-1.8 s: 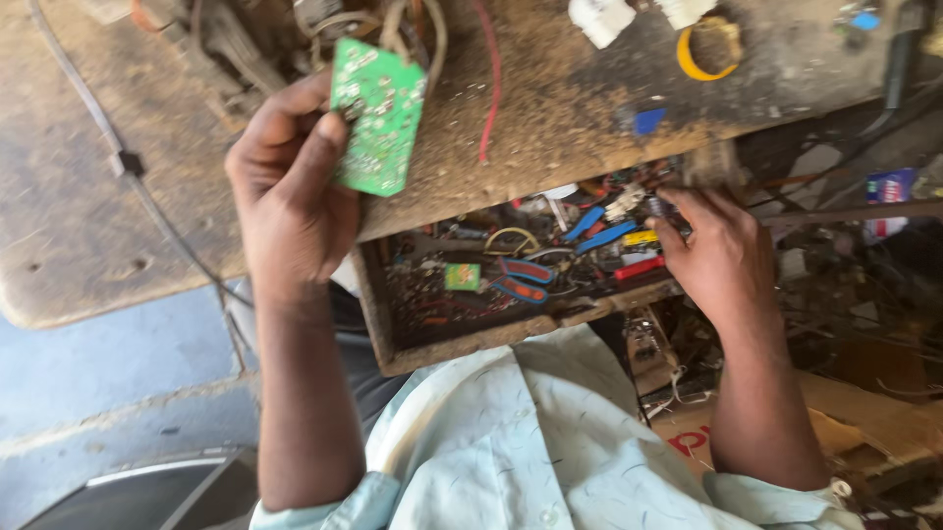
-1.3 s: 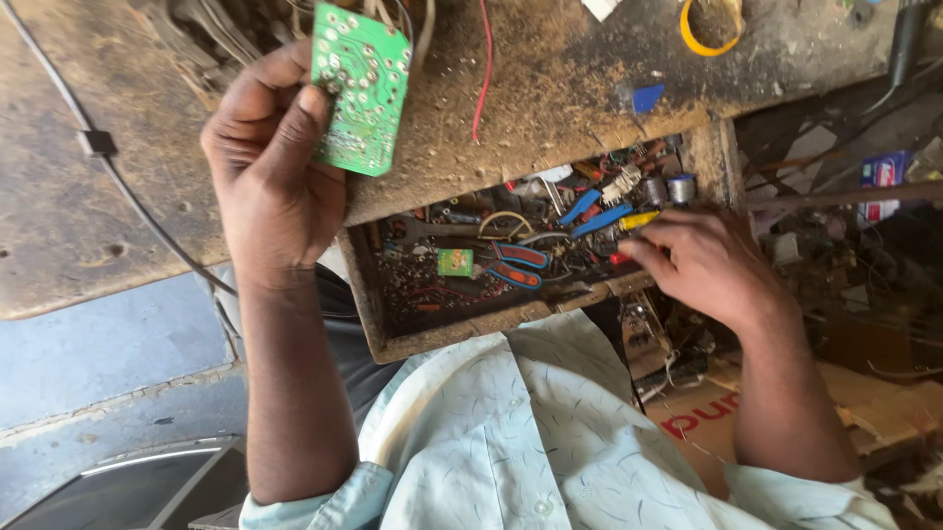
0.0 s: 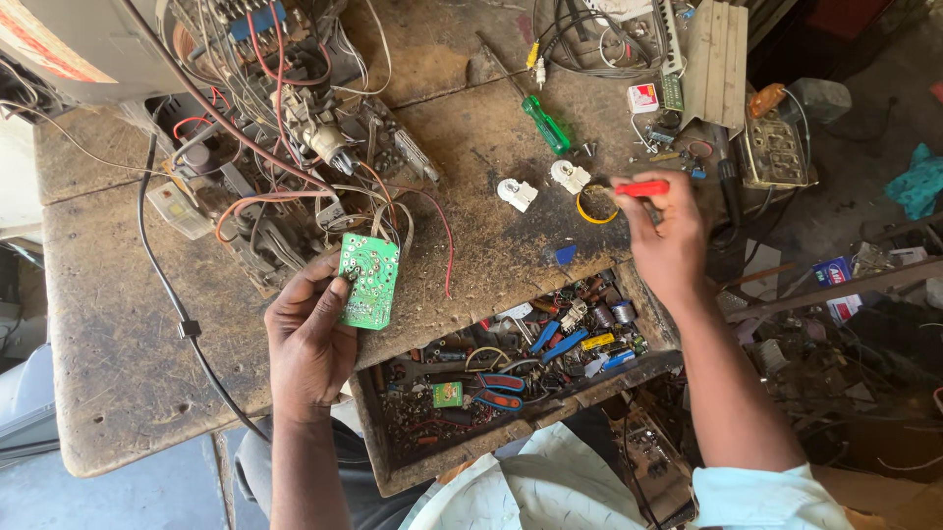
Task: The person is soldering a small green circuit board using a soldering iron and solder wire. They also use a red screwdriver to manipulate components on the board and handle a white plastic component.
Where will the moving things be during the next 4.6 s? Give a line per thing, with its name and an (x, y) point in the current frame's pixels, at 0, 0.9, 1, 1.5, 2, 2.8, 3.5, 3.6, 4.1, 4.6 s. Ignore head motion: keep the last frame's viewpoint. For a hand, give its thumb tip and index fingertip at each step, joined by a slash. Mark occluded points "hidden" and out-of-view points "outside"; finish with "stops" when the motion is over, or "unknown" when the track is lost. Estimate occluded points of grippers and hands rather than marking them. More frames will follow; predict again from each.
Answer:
small green circuit board: (367, 281) (371, 280) (371, 281) (380, 287) (385, 293) (389, 303) stops
red screwdriver: (631, 188) (625, 189) (624, 189) (645, 203) (523, 278) (444, 308) (439, 316) (441, 314) (429, 315) (430, 315)
left hand: (339, 286)/(342, 259) (342, 284)/(344, 259) (341, 285)/(345, 260) (360, 297)/(362, 267) (363, 302)/(370, 270) (363, 310)/(378, 277) stops
right hand: (622, 196)/(636, 177) (622, 195)/(633, 179) (620, 196)/(629, 182) (633, 208)/(651, 199) (531, 283)/(533, 265) (457, 316)/(457, 297) (453, 320)/(452, 309) (455, 318)/(452, 303) (446, 319)/(442, 307) (452, 314)/(445, 311)

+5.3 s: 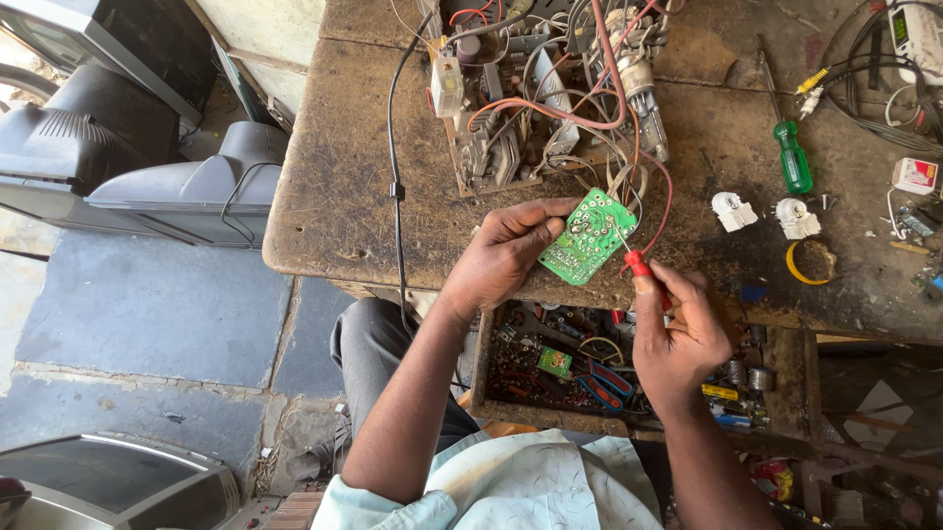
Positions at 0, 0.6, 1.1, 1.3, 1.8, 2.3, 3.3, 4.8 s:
red screwdriver: (637, 262) (626, 261) (623, 262) (625, 261) (642, 263) (640, 249) (631, 260) (619, 278)
right hand: (645, 277)/(657, 262) (626, 273)/(646, 258) (620, 274)/(633, 264) (622, 275)/(635, 265) (639, 271)/(653, 265) (639, 263)/(654, 253) (641, 275)/(646, 260) (620, 291)/(635, 277)

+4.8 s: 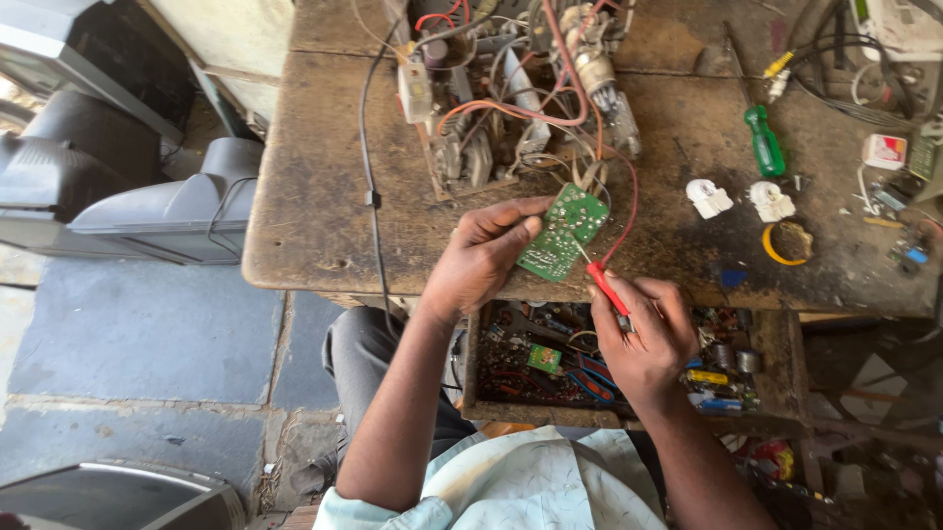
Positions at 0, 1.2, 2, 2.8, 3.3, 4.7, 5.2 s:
red screwdriver: (598, 275) (842, 246) (790, 269) (605, 264) (614, 261) (603, 259) (633, 259)
right hand: (600, 288)/(613, 273) (828, 259)/(849, 245) (780, 280)/(806, 283) (607, 276)/(622, 266) (612, 272)/(625, 264) (617, 271)/(611, 261) (655, 269)/(647, 261)

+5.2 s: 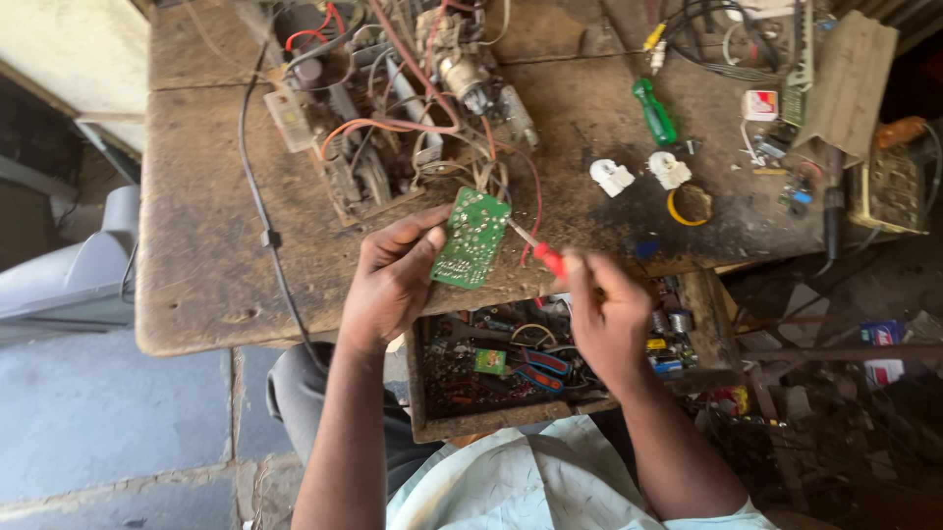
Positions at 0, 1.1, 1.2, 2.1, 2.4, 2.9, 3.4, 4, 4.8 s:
red screwdriver: (545, 255) (611, 217) stops
black-handled soldering iron: (834, 174) hidden hidden (610, 289) (604, 292) (591, 296) stops
left hand: (438, 233)/(457, 209) (445, 243)/(464, 216) (447, 244)/(466, 217) (456, 247)/(470, 218) stops
right hand: (572, 259)/(564, 252) (833, 248)/(827, 254) (840, 263)/(835, 265) (637, 307)/(662, 298) (628, 311)/(650, 296) (614, 316)/(628, 309) (617, 314)/(637, 301) (614, 315)/(631, 304) (611, 316)/(626, 309)

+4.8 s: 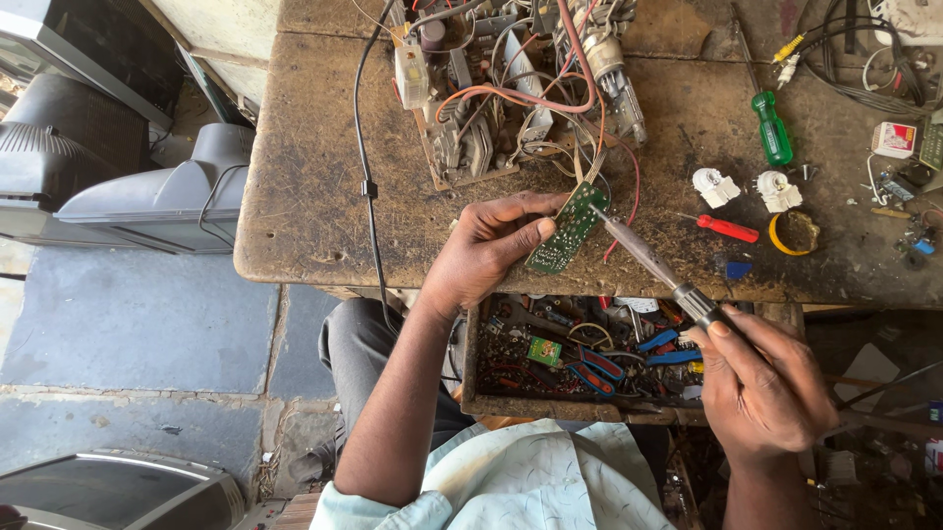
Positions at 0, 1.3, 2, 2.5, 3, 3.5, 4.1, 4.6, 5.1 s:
black-handled soldering iron: (693, 300) (688, 304) (685, 308) (681, 311) (680, 314) (676, 315) (685, 305) (687, 302) (691, 296)
right hand: (696, 327)/(718, 321) (695, 332)/(721, 325) (689, 335)/(711, 328) (684, 336)/(706, 331) (685, 340)/(706, 334) (679, 341)/(699, 337) (704, 327)/(728, 319) (710, 325)/(728, 309) (718, 318)/(719, 303)

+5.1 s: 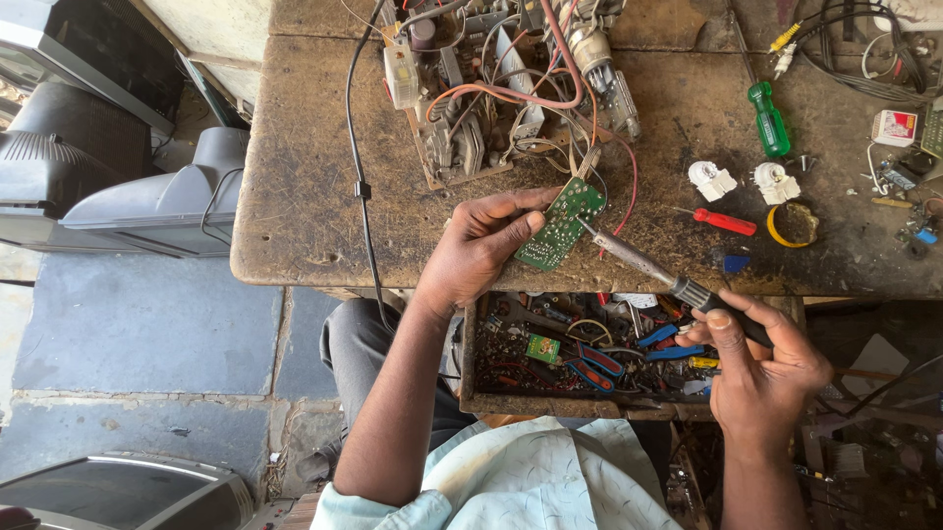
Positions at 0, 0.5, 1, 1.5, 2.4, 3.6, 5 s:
black-handled soldering iron: (691, 291) (701, 307) (682, 306) (668, 313) (687, 306) (693, 299) (671, 307)
right hand: (719, 313)/(720, 298) (724, 329)/(739, 317) (693, 331)/(720, 324) (669, 343)/(685, 337) (705, 330)/(735, 322) (724, 318)/(723, 306) (675, 333)/(695, 330)

